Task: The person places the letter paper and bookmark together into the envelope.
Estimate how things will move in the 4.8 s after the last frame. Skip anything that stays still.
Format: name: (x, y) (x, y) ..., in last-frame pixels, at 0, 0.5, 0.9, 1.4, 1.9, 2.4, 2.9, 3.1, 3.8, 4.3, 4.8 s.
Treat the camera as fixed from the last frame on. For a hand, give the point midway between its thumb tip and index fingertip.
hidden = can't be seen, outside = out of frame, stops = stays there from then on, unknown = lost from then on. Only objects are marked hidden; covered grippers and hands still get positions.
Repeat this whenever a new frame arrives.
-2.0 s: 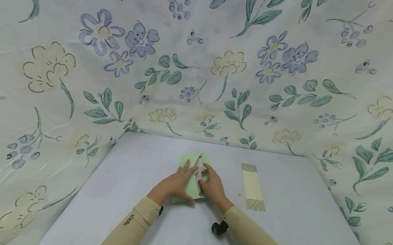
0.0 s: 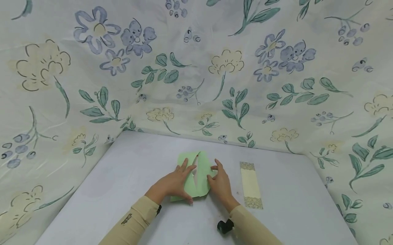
light green envelope: (192, 176) (193, 175) (194, 176) (195, 176) (196, 176) (198, 176) (199, 176) (199, 176) stops
right hand: (202, 166) (206, 166) (207, 167) (210, 167) (211, 167) (214, 168) (216, 168) (217, 168) (220, 169) (223, 169) (227, 169)

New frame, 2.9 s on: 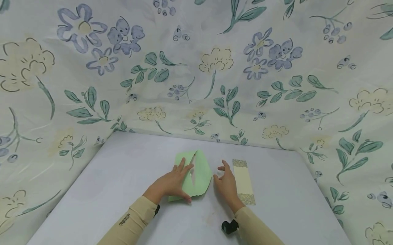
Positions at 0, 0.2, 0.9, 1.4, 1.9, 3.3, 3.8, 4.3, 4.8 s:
light green envelope: (191, 175) (192, 175) (193, 175) (193, 175) (194, 176) hidden (198, 175) stops
right hand: (209, 167) (210, 166) (213, 167) (216, 167) (219, 167) (225, 169) (227, 169) (230, 169) (231, 170)

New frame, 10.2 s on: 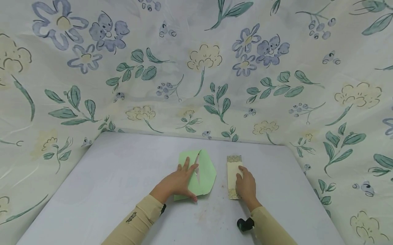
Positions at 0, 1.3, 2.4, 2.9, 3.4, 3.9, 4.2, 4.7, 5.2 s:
cream bookmark with patterned ends: (235, 176) (234, 174) (233, 174) (232, 173) (231, 172) (229, 172) stops

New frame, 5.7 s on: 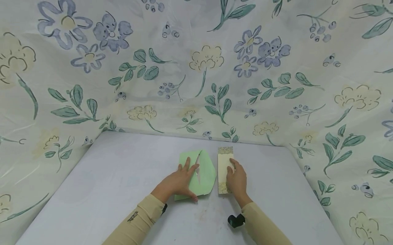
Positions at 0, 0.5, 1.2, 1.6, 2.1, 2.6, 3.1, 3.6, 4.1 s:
cream bookmark with patterned ends: (225, 170) (223, 170) (219, 171) (217, 171) (214, 172) (214, 172) stops
right hand: (220, 162) (217, 162) (213, 162) (211, 163) (208, 163) (207, 163) stops

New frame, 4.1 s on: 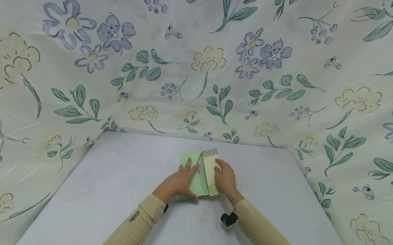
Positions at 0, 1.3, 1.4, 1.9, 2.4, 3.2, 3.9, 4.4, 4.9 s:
cream bookmark with patterned ends: (212, 171) (210, 172) (210, 172) (210, 171) (209, 170) (208, 172) (206, 172) stops

